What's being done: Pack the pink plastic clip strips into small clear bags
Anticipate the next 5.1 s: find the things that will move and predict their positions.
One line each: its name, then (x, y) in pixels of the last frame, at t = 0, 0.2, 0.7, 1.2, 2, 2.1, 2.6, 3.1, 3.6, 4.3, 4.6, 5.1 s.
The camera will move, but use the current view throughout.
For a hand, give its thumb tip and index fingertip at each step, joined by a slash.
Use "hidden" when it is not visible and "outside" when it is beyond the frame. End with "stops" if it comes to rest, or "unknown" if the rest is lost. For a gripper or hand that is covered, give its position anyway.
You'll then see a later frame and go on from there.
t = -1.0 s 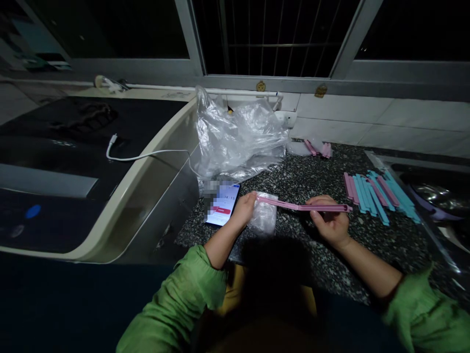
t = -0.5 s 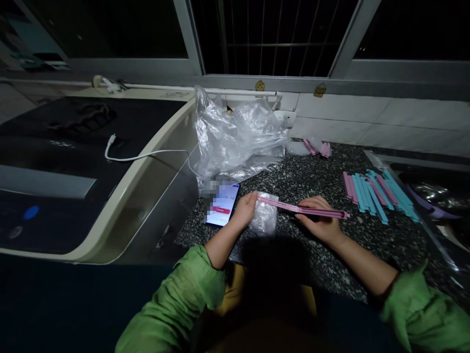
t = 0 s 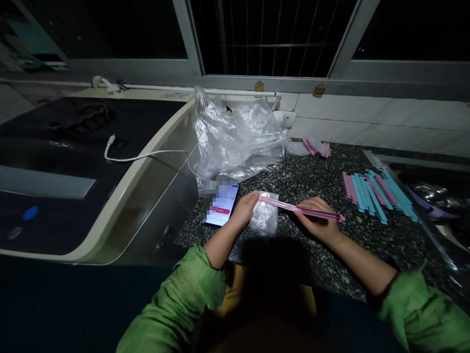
pink plastic sealing clip: (301, 209) (302, 207) (308, 200) (304, 207) (297, 210) (296, 210) (295, 210) (291, 206) (291, 206) (291, 208) (292, 207) (286, 205)
small folded clear plastic bag: (264, 214) (268, 211) (271, 214) (273, 217) (272, 215) (272, 216) (270, 214) (268, 212) (268, 212) (272, 216) stops
left hand: (262, 191)/(262, 200) (271, 203)/(267, 197) (273, 209)/(270, 203) (276, 213)/(273, 207) (276, 210)/(274, 210) (275, 209)/(274, 210) (273, 200)/(270, 208) (270, 198)/(266, 204) (269, 198)/(266, 205) (275, 203)/(271, 210) (276, 204)/(271, 212) (279, 206)/(273, 214)
right hand: (295, 210)/(296, 210) (298, 209)/(298, 209) (302, 201)/(302, 199) (298, 208)/(298, 207) (290, 211)/(291, 212) (290, 211)/(291, 212) (290, 211)/(290, 211) (296, 211)/(297, 204) (303, 209)/(302, 206) (295, 213)/(296, 210) (293, 212)/(293, 209) (289, 212)/(288, 208)

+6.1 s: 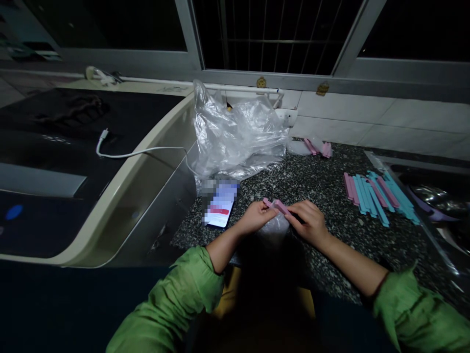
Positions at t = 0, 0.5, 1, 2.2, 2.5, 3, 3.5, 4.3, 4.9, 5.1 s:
pink plastic sealing clip: (280, 207) (280, 205) (290, 198) (287, 202) (289, 200) (287, 205) (285, 205) (289, 199) stops
small folded clear plastic bag: (275, 223) (276, 223) (283, 217) (277, 217) (278, 215) (277, 221) (277, 220) (283, 216) (289, 215) (288, 216)
left hand: (285, 212)/(278, 216) (287, 211)/(281, 212) (294, 197)/(287, 201) (273, 190)/(269, 192) (269, 189)/(267, 187) (283, 199)/(280, 200) (282, 198)/(277, 202) (287, 205)/(281, 212) (289, 213)/(278, 221) (290, 212)/(286, 208)
right hand: (286, 214)/(283, 210) (287, 213)/(285, 209) (295, 205)/(295, 202) (291, 211)/(289, 209) (292, 210)/(291, 209) (290, 212)/(288, 211) (290, 211)/(288, 211) (295, 207)/(292, 206) (301, 202)/(299, 201) (300, 204)/(298, 203)

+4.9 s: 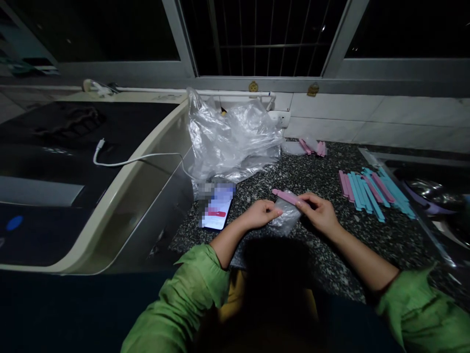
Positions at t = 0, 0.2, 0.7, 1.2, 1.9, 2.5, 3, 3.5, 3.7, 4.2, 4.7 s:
pink plastic sealing clip: (287, 197) (286, 199) (283, 195) (277, 191) (280, 188) (300, 163) (307, 152) (304, 149) (304, 148) (301, 150) hidden
small folded clear plastic bag: (285, 215) (284, 216) (279, 209) (277, 207) (279, 204) (296, 172) (302, 155) (300, 149) (299, 148) (294, 148) hidden
left hand: (284, 213)/(275, 221) (285, 211)/(282, 208) (278, 198)/(273, 197) (274, 193)/(269, 193) (283, 202)/(279, 202) (292, 173)/(290, 166) unknown
right hand: (296, 202)/(294, 201) (295, 204)/(293, 203) (288, 209)/(288, 206) (292, 203)/(292, 199) (294, 197)/(294, 195) (309, 173)/(309, 173) (312, 160)/(313, 161) (306, 154)/(309, 155) (305, 154)/(309, 155) (307, 153)/(310, 155) (277, 130)/(276, 131)

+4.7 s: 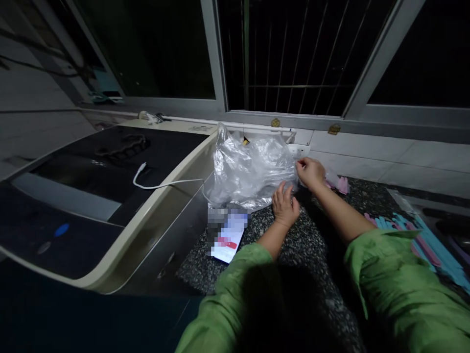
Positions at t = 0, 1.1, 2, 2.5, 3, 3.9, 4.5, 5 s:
clear plastic bag: (283, 172) (273, 159) (315, 235) (316, 265) (317, 264) (305, 264) (301, 271) (297, 252)
left hand: (294, 199)/(292, 187) (276, 200)/(268, 184) (292, 218)/(292, 227) (297, 244)/(294, 247) (295, 244)/(292, 247) (290, 239)/(288, 242) (307, 247)/(300, 249) (294, 226)/(289, 231)
right hand: (296, 164)/(296, 164) (284, 138)/(283, 141) (354, 225)/(353, 229) (331, 221)/(338, 228) (321, 221)/(332, 229) (325, 240)/(328, 240) (308, 237)/(304, 228) (319, 241)/(322, 241)

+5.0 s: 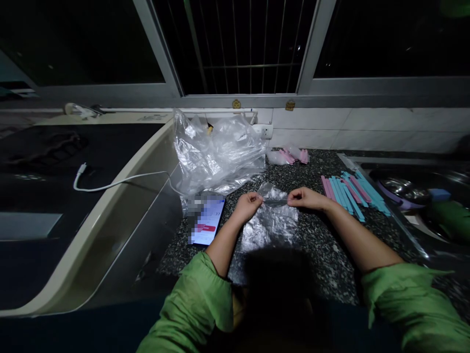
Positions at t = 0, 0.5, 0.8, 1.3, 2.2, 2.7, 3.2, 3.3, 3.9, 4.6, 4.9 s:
clear plastic bag: (270, 220) (271, 211) (282, 213) (279, 212) (279, 211) (281, 219) (277, 222) (277, 223) stops
left hand: (265, 198)/(262, 204) (260, 191)/(259, 194) (259, 200)/(255, 196) (259, 201)/(256, 194) (258, 208)/(259, 209) (254, 206)/(258, 204) (248, 202)/(254, 201) (256, 206)/(259, 205) (264, 221)/(265, 217) (254, 206)/(253, 202) (255, 206)/(257, 209)
right hand: (287, 205)/(290, 205) (288, 198)/(291, 198) (293, 194)/(296, 195) (293, 196)/(295, 195) (292, 204)/(292, 202) (294, 207)/(296, 209) (294, 211)/(293, 215) (297, 211)/(292, 216) (289, 221)/(291, 222) (296, 212)/(298, 213) (295, 212)/(297, 213)

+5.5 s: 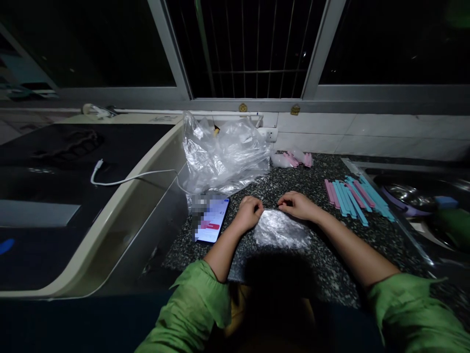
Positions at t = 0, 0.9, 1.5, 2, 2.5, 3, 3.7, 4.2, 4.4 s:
clear plastic bag: (281, 229) (274, 216) (272, 219) (272, 213) (272, 213) (283, 214) (278, 213) (276, 210) (276, 209)
left hand: (261, 209)/(262, 211) (262, 199)/(259, 203) (265, 203)/(262, 204) (268, 211)/(263, 211) (266, 206)/(264, 205) (267, 222)/(271, 200) (263, 218)/(271, 213) (267, 217)/(267, 221) (269, 212)/(265, 220)
right hand: (279, 207)/(279, 208) (282, 208)/(286, 211) (281, 216)/(285, 219) (287, 210)/(288, 211) (288, 214)/(282, 214) (297, 206)/(294, 208) (293, 215)/(288, 212) (290, 220)/(288, 223) (288, 215)/(293, 225)

